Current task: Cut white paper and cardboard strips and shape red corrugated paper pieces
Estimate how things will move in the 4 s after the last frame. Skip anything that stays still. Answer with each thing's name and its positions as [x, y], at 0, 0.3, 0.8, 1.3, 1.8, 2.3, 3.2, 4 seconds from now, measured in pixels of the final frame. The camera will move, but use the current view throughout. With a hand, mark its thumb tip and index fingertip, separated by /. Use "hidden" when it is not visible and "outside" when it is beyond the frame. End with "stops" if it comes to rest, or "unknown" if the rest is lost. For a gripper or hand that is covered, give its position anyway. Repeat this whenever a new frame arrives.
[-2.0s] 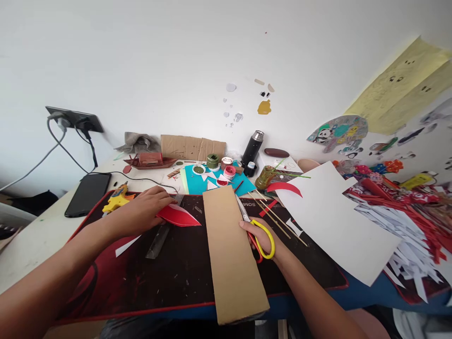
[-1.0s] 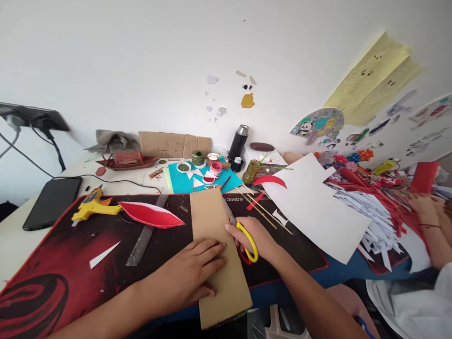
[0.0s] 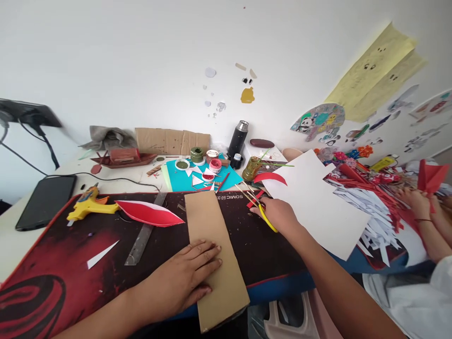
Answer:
brown cardboard strip: [213, 256] [213, 256] [213, 256] [216, 252] [201, 199] [197, 204] [207, 177] [207, 159]
left hand: [206, 286]/[224, 264] [206, 287]/[224, 263] [206, 323]/[227, 269] [217, 298]/[239, 286] [215, 247]/[232, 232] [138, 174]/[133, 135] [160, 189]/[159, 180] [168, 184]/[166, 182]
right hand: [251, 207]/[260, 207] [253, 214]/[259, 208] [228, 219]/[232, 219] [221, 216]/[224, 223] [242, 213]/[232, 220] [236, 216]/[234, 224] [215, 190]/[208, 200] [180, 175]/[185, 177]

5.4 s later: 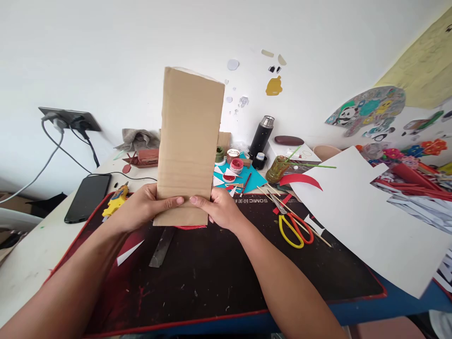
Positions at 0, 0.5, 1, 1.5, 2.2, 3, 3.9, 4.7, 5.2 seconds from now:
brown cardboard strip: [189, 146] [188, 145] [197, 157] [193, 150] [203, 148] [196, 137] [117, 164] [107, 231] [109, 233]
left hand: [183, 203]/[185, 193] [185, 194]/[182, 192] [190, 200]/[188, 194] [190, 200]/[186, 190] [192, 196]/[185, 201] [192, 198]/[179, 194] [152, 177]/[144, 167] [140, 199]/[141, 185] unknown
right hand: [188, 198]/[190, 203] [188, 198]/[190, 202] [190, 197]/[188, 189] [190, 197]/[187, 190] [196, 188]/[198, 192] [191, 193]/[192, 202] [197, 194]/[194, 190] [201, 194]/[192, 188] [197, 195]/[189, 192]

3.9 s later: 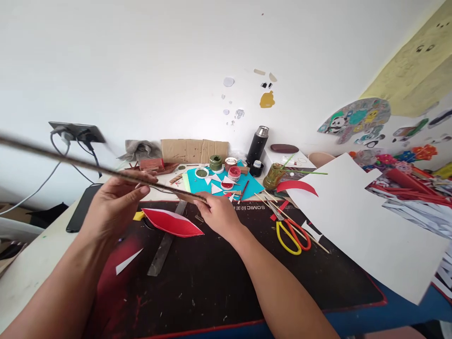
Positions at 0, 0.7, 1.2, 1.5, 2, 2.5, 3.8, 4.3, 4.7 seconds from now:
brown cardboard strip: [120, 174] [108, 238] [110, 241] [110, 146] [151, 175] [139, 165] [164, 174] [179, 142] [189, 154]
left hand: [153, 185]/[146, 177] [140, 207]/[141, 194] unknown
right hand: [195, 201]/[192, 197] [199, 201]/[191, 195] [195, 202]/[188, 200] [187, 204]/[197, 213] [215, 180]/[209, 192] [213, 179]/[204, 188] [195, 195]/[196, 200] [195, 194]/[196, 198] [197, 193]/[199, 205]

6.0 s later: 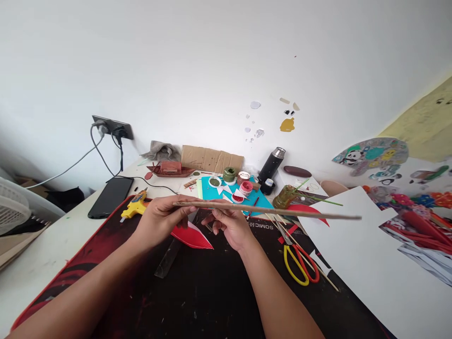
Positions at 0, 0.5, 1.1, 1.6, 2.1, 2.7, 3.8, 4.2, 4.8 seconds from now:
brown cardboard strip: [254, 210] [256, 215] [223, 186] [217, 193] [211, 200] [211, 202] [207, 200] stops
left hand: [197, 207]/[199, 206] [198, 208]/[199, 208] [186, 185]/[180, 198] [192, 199]/[190, 200] [179, 215]/[187, 200] [177, 223]/[188, 202] [171, 222]/[183, 204] stops
right hand: [211, 210]/[208, 206] [210, 212]/[208, 207] [220, 199]/[221, 216] [220, 199]/[217, 212] [220, 201]/[220, 215] [215, 204]/[216, 217] [209, 202]/[211, 215] stops

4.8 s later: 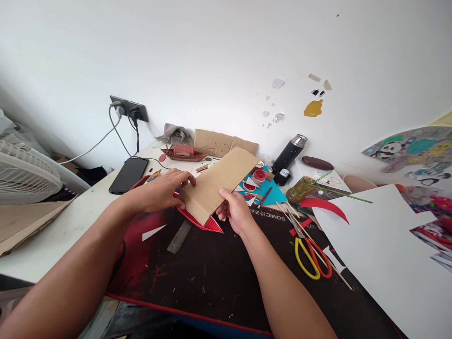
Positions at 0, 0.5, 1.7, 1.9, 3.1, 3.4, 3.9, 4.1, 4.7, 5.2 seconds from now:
brown cardboard strip: [219, 184] [219, 182] [233, 179] [232, 180] [248, 169] [251, 176] [243, 178] stops
left hand: [182, 202]/[193, 187] [185, 202]/[193, 187] [193, 216]/[189, 221] [192, 215]/[191, 220] [216, 171]/[215, 172] [224, 173]/[224, 176] [227, 180]/[233, 178] [229, 181]/[234, 177] [230, 185]/[236, 182] [223, 191]/[230, 170]
right hand: [218, 188]/[220, 200] [220, 187]/[221, 199] [238, 182]/[236, 194] [236, 183]/[235, 195] [246, 178]/[243, 199] [254, 176]/[243, 189] [251, 175]/[246, 191] [250, 175]/[246, 192] [253, 175]/[250, 195] [250, 177]/[246, 188]

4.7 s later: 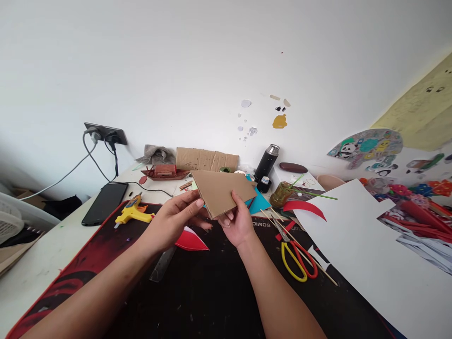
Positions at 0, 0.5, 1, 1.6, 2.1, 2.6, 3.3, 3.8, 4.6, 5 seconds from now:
brown cardboard strip: [222, 191] [221, 192] [226, 193] [234, 190] [248, 170] [204, 160] [188, 154] stops
left hand: [206, 201]/[214, 197] [200, 208]/[208, 186] [194, 212]/[202, 194] [208, 220]/[213, 205] [222, 217]/[225, 185] [209, 179]/[221, 183] [202, 175]/[205, 177] [206, 179]/[202, 176] unknown
right hand: [231, 187]/[231, 207] [228, 190]/[227, 201] [226, 191]/[225, 201] [236, 187]/[229, 193] [228, 192]/[225, 188] [215, 202]/[213, 196] [213, 205]/[204, 203] [214, 208]/[206, 207] stops

